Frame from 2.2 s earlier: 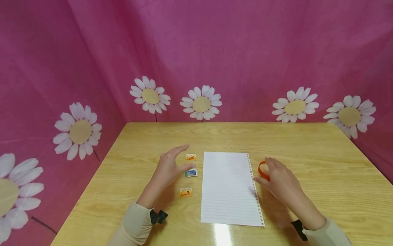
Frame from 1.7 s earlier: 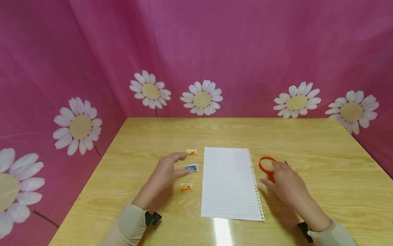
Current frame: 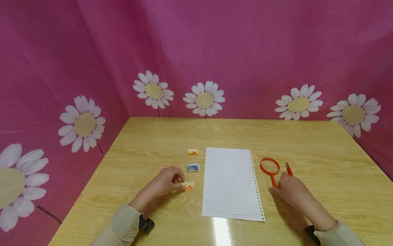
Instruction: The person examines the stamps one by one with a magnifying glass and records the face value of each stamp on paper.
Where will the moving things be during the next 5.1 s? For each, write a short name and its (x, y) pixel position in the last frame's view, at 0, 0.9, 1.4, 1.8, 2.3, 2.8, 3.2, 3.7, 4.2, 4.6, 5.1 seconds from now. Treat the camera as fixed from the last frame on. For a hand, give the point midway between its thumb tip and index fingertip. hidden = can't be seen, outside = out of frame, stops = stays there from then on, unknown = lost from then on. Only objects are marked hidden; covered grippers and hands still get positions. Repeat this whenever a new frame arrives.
red magnifying glass: (270, 168) (270, 168) (270, 168) (270, 168) (269, 166) (270, 166) (271, 166) (271, 164) (269, 164) (266, 164) (262, 166)
right hand: (274, 185) (274, 183) (274, 183) (275, 183) (277, 180) (278, 177) (279, 176) (281, 177) (281, 176) (279, 177) (277, 178)

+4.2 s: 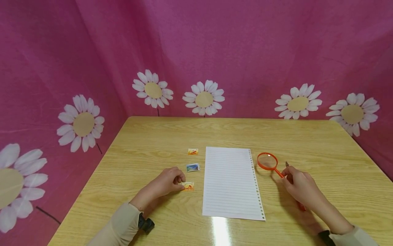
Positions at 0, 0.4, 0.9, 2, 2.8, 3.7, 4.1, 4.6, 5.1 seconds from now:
red magnifying glass: (269, 163) (266, 164) (262, 166) (254, 170) (245, 173) (233, 177) (228, 178) (223, 179) (218, 181)
right hand: (281, 176) (279, 176) (277, 177) (271, 180) (264, 181) (252, 182) (245, 181) (242, 182) (237, 183)

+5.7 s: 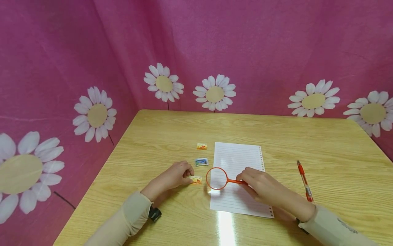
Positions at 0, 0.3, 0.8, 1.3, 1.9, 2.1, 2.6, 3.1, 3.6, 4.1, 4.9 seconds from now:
red magnifying glass: (219, 179) (216, 180) (212, 180) (210, 181) (207, 182) (207, 181) (207, 182) (207, 182) (207, 182) (210, 182) (217, 180)
right hand: (239, 180) (236, 181) (232, 181) (230, 181) (227, 181) (227, 181) (226, 181) (226, 181) (227, 181) (229, 181) (236, 181)

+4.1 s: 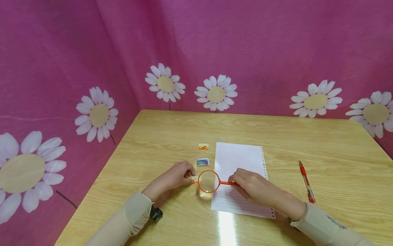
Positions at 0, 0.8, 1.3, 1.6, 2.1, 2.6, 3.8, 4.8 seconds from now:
red magnifying glass: (211, 182) (218, 181) (224, 179) (228, 179) (235, 177) (240, 176) (255, 175) (268, 176)
right hand: (230, 181) (237, 182) (244, 181) (249, 181) (256, 181) (261, 181) (276, 182) (289, 186)

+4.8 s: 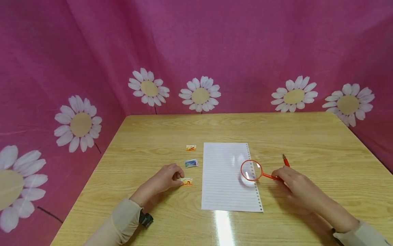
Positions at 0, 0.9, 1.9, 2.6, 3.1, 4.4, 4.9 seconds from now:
red magnifying glass: (254, 171) (261, 171) (266, 168) stops
right hand: (273, 179) (281, 179) (283, 177) (282, 176) (280, 175) (277, 181) (273, 184)

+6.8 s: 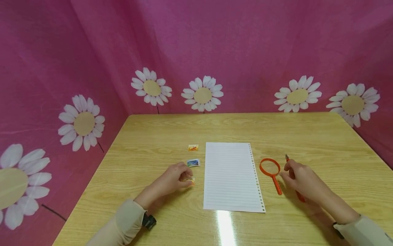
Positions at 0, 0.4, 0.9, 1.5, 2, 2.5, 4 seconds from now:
left hand: (195, 178) (200, 183) (203, 189) (208, 194) stops
right hand: (281, 171) (284, 168) (285, 167) (287, 166) (287, 163) (285, 162) (290, 162)

